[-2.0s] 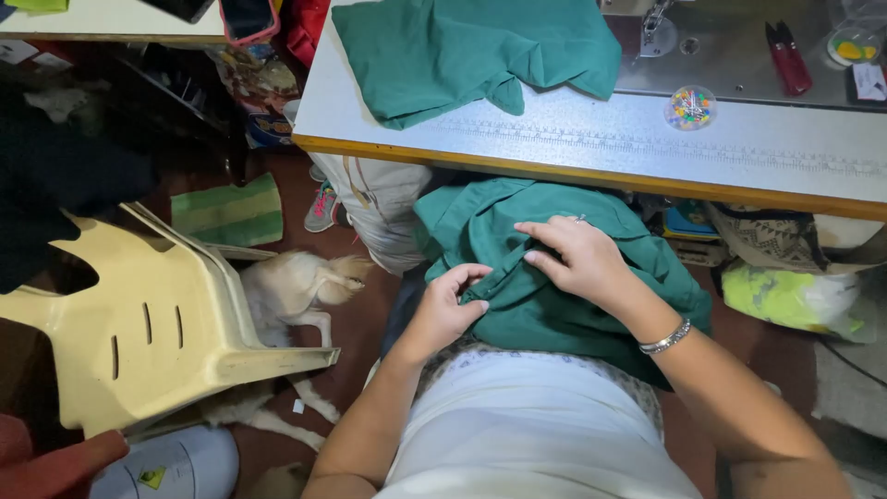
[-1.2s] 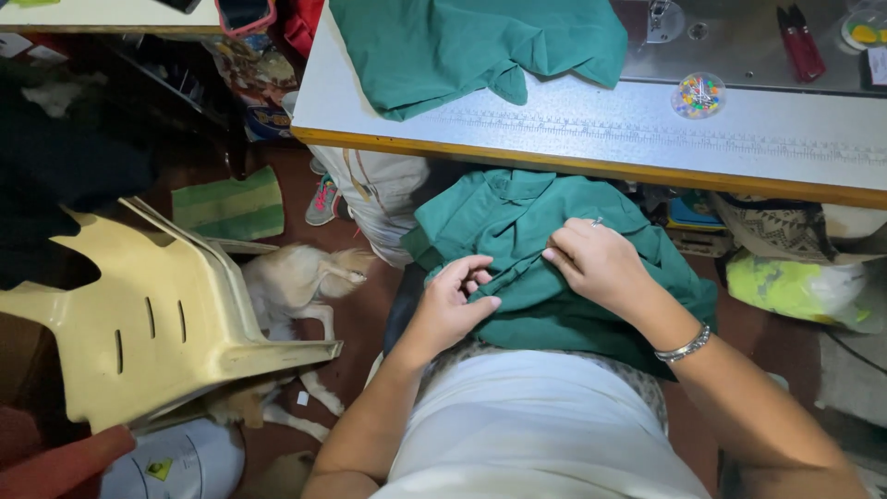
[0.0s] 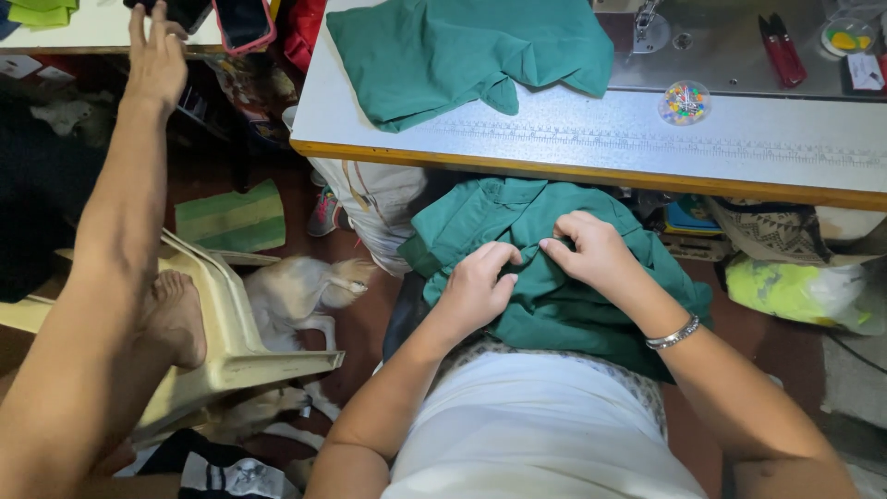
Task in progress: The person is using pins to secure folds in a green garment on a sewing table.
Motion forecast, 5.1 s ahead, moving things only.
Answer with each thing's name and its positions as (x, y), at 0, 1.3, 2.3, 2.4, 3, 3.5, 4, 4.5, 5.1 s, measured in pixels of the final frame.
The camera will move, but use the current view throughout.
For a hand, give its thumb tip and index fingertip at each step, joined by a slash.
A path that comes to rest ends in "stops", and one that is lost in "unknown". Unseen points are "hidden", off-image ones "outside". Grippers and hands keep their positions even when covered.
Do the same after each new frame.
left hand: (512, 278)/(518, 262) (510, 272)/(511, 265) (495, 274)/(513, 255) (494, 274)/(515, 256) (499, 275)/(507, 258) (501, 288)/(515, 262) (510, 281)/(510, 263) (507, 277)/(512, 270) (502, 274)/(509, 263)
right hand: (548, 243)/(561, 247) (553, 243)/(550, 238) (524, 271)/(529, 272) (524, 272)/(532, 272) (533, 270)/(540, 270) (539, 267)/(548, 270) (535, 269)/(543, 270) (538, 266)/(545, 269) (533, 261)/(543, 265)

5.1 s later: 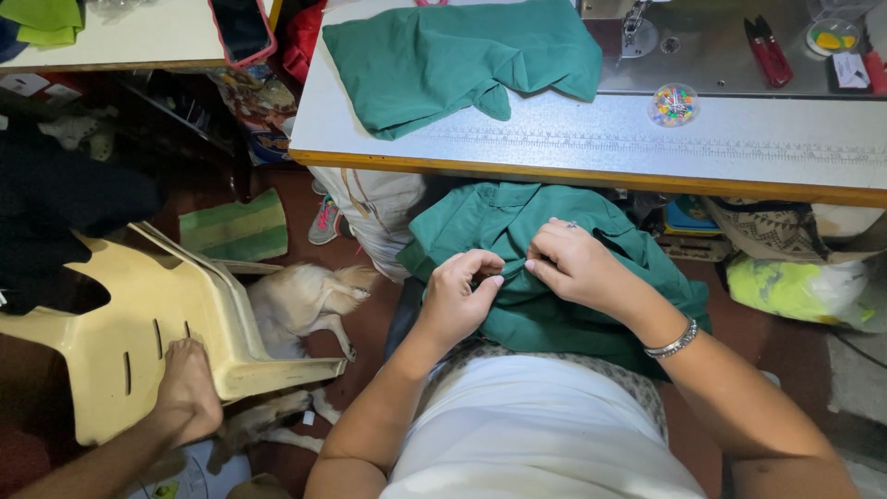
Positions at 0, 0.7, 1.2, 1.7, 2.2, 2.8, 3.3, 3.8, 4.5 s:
left hand: (497, 276)/(503, 265) (487, 280)/(513, 276) (477, 284)/(505, 275) (475, 288)/(508, 275) (476, 291)/(506, 274) (491, 280)/(505, 272) (485, 281)/(519, 273) (483, 270)/(515, 263) (476, 276)/(517, 268)
right hand: (528, 263)/(538, 267) (518, 263)/(534, 261) (532, 263)/(532, 259) (534, 267)/(543, 261) (536, 258)/(546, 265) (529, 253)/(531, 254) (526, 258)/(539, 258) (602, 180)/(600, 178) (683, 105)/(689, 106)

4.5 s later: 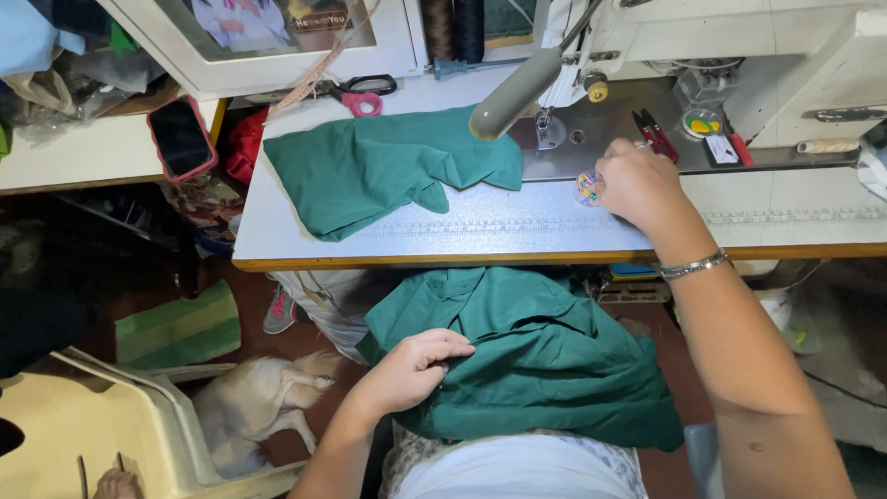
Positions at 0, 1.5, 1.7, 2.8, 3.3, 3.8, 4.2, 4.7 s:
yellow-headed pin: hidden (602, 161) (590, 178) (486, 343) (492, 341) hidden hidden hidden
left hand: (435, 367)/(474, 353) (444, 368)/(472, 353) (443, 370)/(471, 355) (439, 379)/(467, 360) (437, 380)/(465, 359) (441, 383)/(467, 363) (444, 385)/(470, 364) (449, 388)/(474, 366)
right hand: (598, 184)/(604, 183) (616, 165)/(612, 169) (605, 183)/(597, 166) (498, 343)/(494, 345) (501, 357)/(510, 358) (488, 358)/(499, 362) (491, 357)/(503, 365) (489, 351)/(495, 365)

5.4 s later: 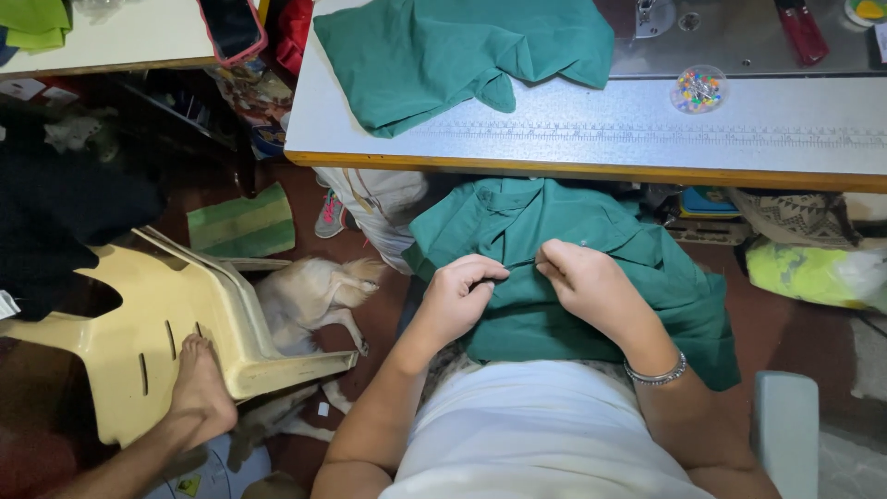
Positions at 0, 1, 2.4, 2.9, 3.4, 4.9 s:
yellow-headed pin: (531, 265) (523, 270) (521, 278) (519, 282) stops
left hand: (488, 281)/(507, 273) (498, 281)/(505, 278) (499, 283)/(507, 279) (508, 289)/(511, 274) stops
right hand: (539, 263)/(559, 276) (536, 271)/(535, 282) (532, 270)/(535, 284) (527, 279)/(525, 285) (528, 278)/(530, 289) (524, 286)/(526, 294)

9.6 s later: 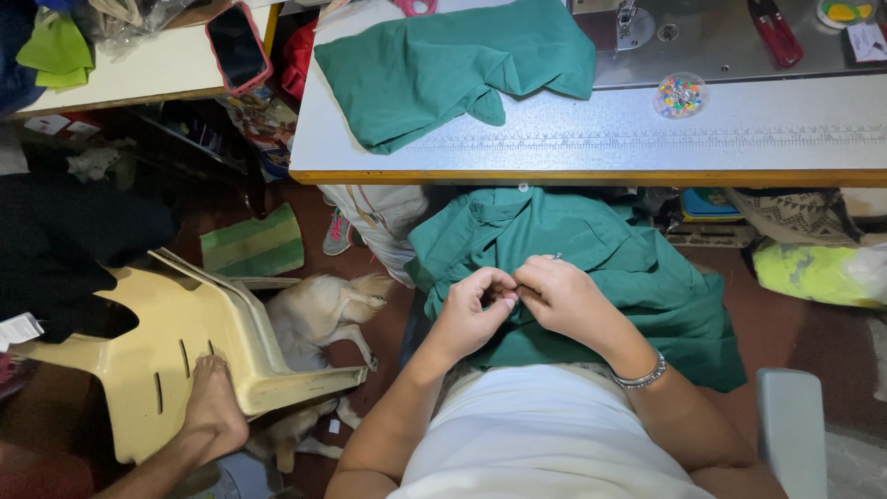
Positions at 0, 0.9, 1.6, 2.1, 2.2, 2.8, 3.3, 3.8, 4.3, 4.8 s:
green button-up shirt: (568, 280) (571, 280) (570, 280) (570, 279) (570, 279) (570, 279) (569, 280) (567, 278) (556, 276) (543, 264)
yellow-headed pin: hidden hidden hidden (511, 287) (511, 285) (510, 283) (515, 279) (472, 244) (445, 243) (421, 182)
left hand: (511, 301)/(516, 287) (510, 305)/(512, 298) (508, 299)/(513, 292) (495, 284)/(497, 273) (498, 283)/(497, 270) (498, 284)/(492, 272) (501, 289)/(494, 270) (449, 247)/(440, 231) (422, 249)/(414, 234) (407, 198)/(396, 189)
right hand: (521, 286)/(522, 298) (520, 287)/(524, 294) (520, 283)/(522, 293) (514, 297)/(519, 293) (519, 293)/(526, 290) (533, 292)/(524, 292) (529, 283)/(522, 274) (576, 236)/(569, 220) (570, 264)/(569, 252) (569, 277)/(577, 226)

